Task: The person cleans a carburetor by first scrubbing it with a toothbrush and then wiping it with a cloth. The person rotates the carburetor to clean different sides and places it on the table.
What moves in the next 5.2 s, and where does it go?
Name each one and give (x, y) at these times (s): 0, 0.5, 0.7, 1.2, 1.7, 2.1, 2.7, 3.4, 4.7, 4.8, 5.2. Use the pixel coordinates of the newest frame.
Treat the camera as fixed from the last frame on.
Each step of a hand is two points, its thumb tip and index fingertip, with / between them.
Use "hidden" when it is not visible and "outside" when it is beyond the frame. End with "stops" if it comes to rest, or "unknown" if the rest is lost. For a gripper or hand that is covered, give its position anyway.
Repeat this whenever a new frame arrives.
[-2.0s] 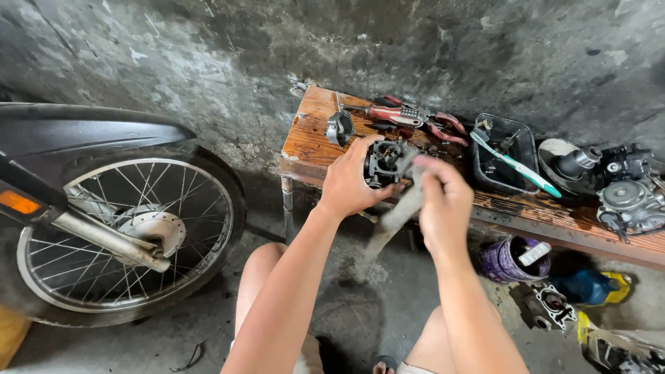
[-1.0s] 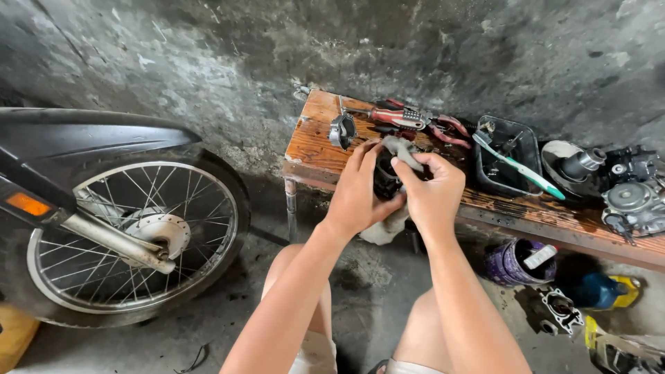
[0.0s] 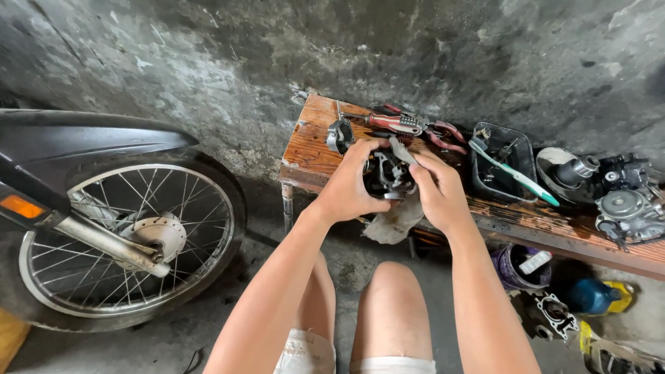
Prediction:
grey cloth rag: (399, 211) (393, 214) (394, 211) (390, 211) (402, 203) (392, 201) (386, 214) (382, 216) (393, 205) (396, 205) (395, 217)
left hand: (389, 203)/(386, 145) (388, 195)/(383, 133) (387, 195)/(378, 129) (386, 199)/(382, 140) stops
right hand: (412, 163)/(402, 157) (405, 179)/(401, 172) (398, 178)/(399, 172) (397, 180)/(402, 184) (413, 187)/(416, 191) (406, 185)/(405, 170) (397, 195)/(396, 191) (396, 192)/(399, 193) (403, 157)/(398, 153) (405, 164)/(399, 162) (409, 186)/(404, 185)

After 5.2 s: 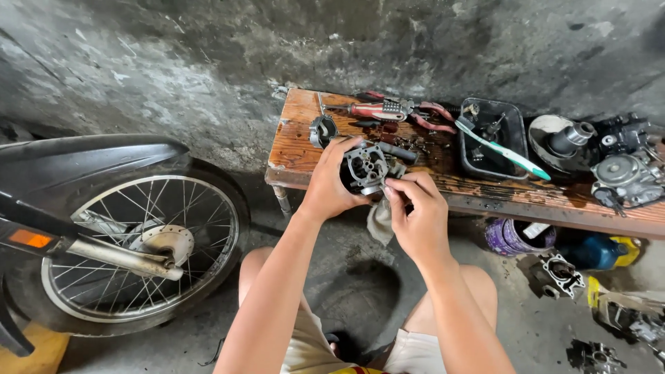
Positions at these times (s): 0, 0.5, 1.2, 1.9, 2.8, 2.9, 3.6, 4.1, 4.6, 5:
metal carburetor body: (366, 168) (364, 170) (367, 166) (376, 167) (383, 167) (384, 168) (383, 172) (378, 175) (377, 173) (386, 177)
grey cloth rag: (381, 215) (382, 205) (372, 226) (386, 225) (388, 217) (389, 217) (382, 219) (400, 218) (385, 221) (393, 217)
left hand: (373, 197)/(362, 139) (373, 195)/(361, 139) (373, 189)/(362, 136) (392, 190)/(365, 135) (388, 196)/(386, 142) (391, 197)/(384, 145) (392, 198)/(381, 153) (394, 199)/(379, 157) (392, 199)/(376, 161) (395, 203)/(385, 162)
right hand: (392, 183)/(388, 182) (389, 167)/(383, 163) (384, 189)/(384, 190) (403, 183)/(402, 178) (393, 194)/(390, 189) (400, 189)/(397, 184) (407, 186)/(404, 184) (390, 179)/(384, 175) (382, 182)/(377, 177) (418, 177)/(408, 177)

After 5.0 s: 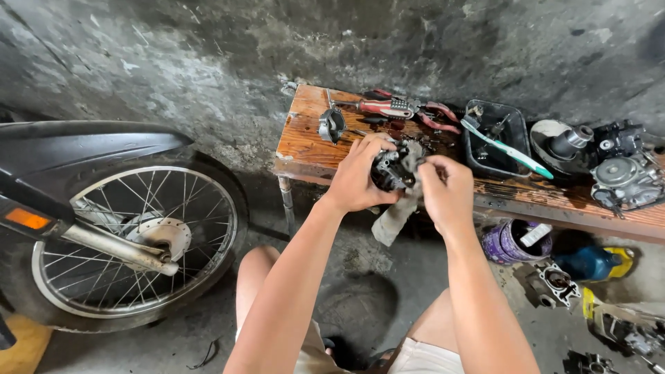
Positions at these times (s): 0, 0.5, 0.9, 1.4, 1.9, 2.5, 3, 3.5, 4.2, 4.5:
grey cloth rag: (399, 208) (384, 216) (387, 213) (388, 215) (398, 209) (426, 190) (410, 200) (396, 212) (405, 211) (417, 218)
right hand: (425, 169)/(415, 168) (400, 147)/(398, 145) (399, 170)/(400, 171) (398, 171)/(397, 162) (427, 171)/(422, 168) (458, 156)/(457, 152) (411, 173)/(407, 171) (408, 151)/(415, 144) (409, 161)/(410, 159) (415, 170)/(414, 166)

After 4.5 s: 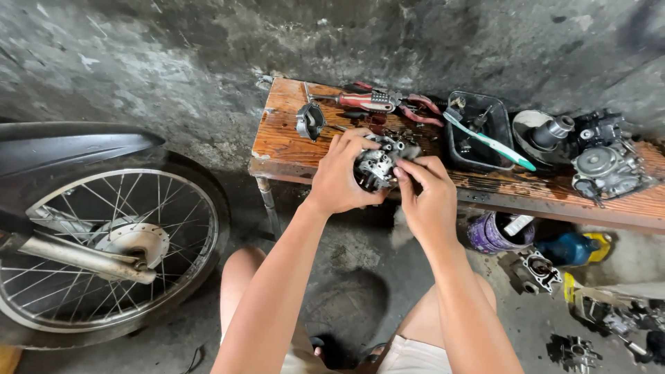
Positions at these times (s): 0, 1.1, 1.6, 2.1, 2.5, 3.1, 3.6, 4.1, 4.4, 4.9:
metal carburetor body: (378, 164) (379, 167) (378, 170) (379, 165) (367, 158) (363, 148) (367, 141) (366, 145) stops
grey cloth rag: (401, 216) (396, 214) (405, 219) (397, 213) (377, 204) (395, 188) (369, 206) (404, 223) (376, 221) (399, 222)
left hand: (383, 195)/(377, 151) (381, 196)/(378, 155) (381, 196)/(373, 155) (385, 187)/(380, 127) (378, 177)/(347, 113) (373, 167)/(357, 130) (373, 162)/(361, 127) (373, 162)/(360, 131) (370, 168)/(360, 133) (373, 169)/(360, 134)
right hand: (398, 167)/(396, 162) (401, 162)/(403, 165) (402, 151)/(409, 139) (402, 149)/(403, 139) (398, 142)/(395, 130) (421, 148)/(436, 137) (375, 147)/(374, 141) (404, 160)/(401, 160) (371, 158)/(367, 152) (385, 163)/(375, 150)

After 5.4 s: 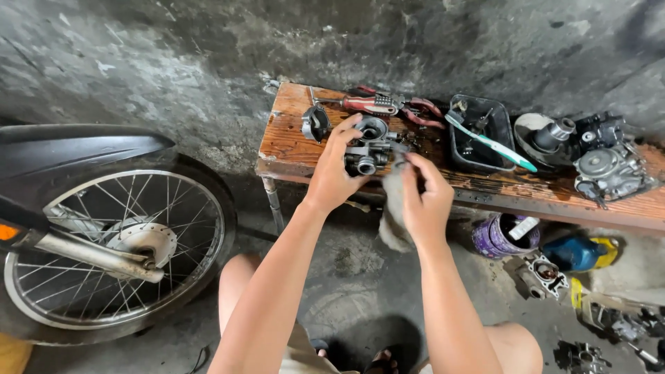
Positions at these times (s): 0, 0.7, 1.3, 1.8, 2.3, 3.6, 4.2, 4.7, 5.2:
grey cloth rag: (395, 208) (381, 220) (366, 200) (378, 209) (388, 201) (385, 190) (378, 201) stops
left hand: (374, 165)/(365, 136) (368, 160)/(357, 129) (372, 164)/(353, 132) (381, 173)/(354, 114) (380, 173)/(364, 136) (381, 167)/(369, 131) (382, 170)/(368, 132) (379, 176)/(373, 133) (388, 180)/(369, 129)
right hand: (410, 167)/(405, 152) (377, 180)/(381, 178) (381, 159)/(384, 145) (389, 160)/(388, 147) (397, 152)/(393, 152) (393, 151)/(393, 154) (380, 166)/(375, 155) (382, 165)/(380, 160) (389, 166)/(407, 156)

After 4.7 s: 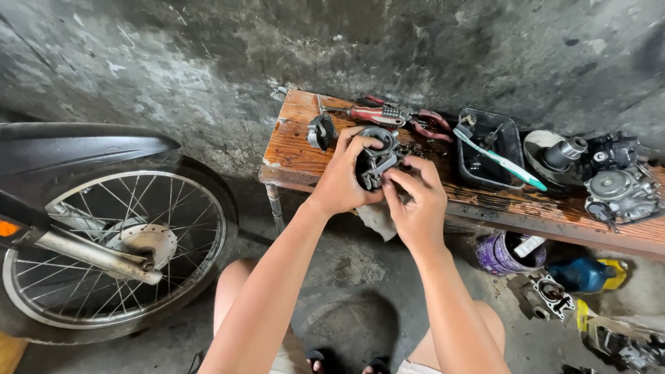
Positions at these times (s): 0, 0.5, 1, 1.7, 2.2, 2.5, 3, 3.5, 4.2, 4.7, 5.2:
metal carburetor body: (378, 159) (384, 165) (391, 162) (404, 156) (385, 153) (377, 149) (374, 145) (384, 148) (384, 147) (394, 151) (386, 163)
grey cloth rag: (378, 217) (382, 217) (384, 216) (395, 214) (395, 208) (417, 195) (395, 208) (401, 219) (400, 215) (399, 214) (402, 210)
left hand: (385, 189)/(380, 145) (393, 193)/(376, 141) (388, 164)/(382, 132) (399, 151)/(360, 132) (359, 129)/(379, 144) (352, 128)/(377, 139) (356, 132)/(356, 133) (371, 140)/(359, 134) (356, 135)/(364, 147) (393, 179)/(358, 122) (393, 204)/(383, 133)
right hand: (388, 178)/(386, 173) (395, 179)/(414, 170) (415, 168)/(413, 154) (444, 155)/(417, 147) (413, 167)/(416, 141) (448, 160)/(455, 158) (393, 175)/(403, 156) (407, 164)/(399, 165) (416, 159)/(422, 159) (419, 155)/(419, 146) (410, 158)/(408, 146)

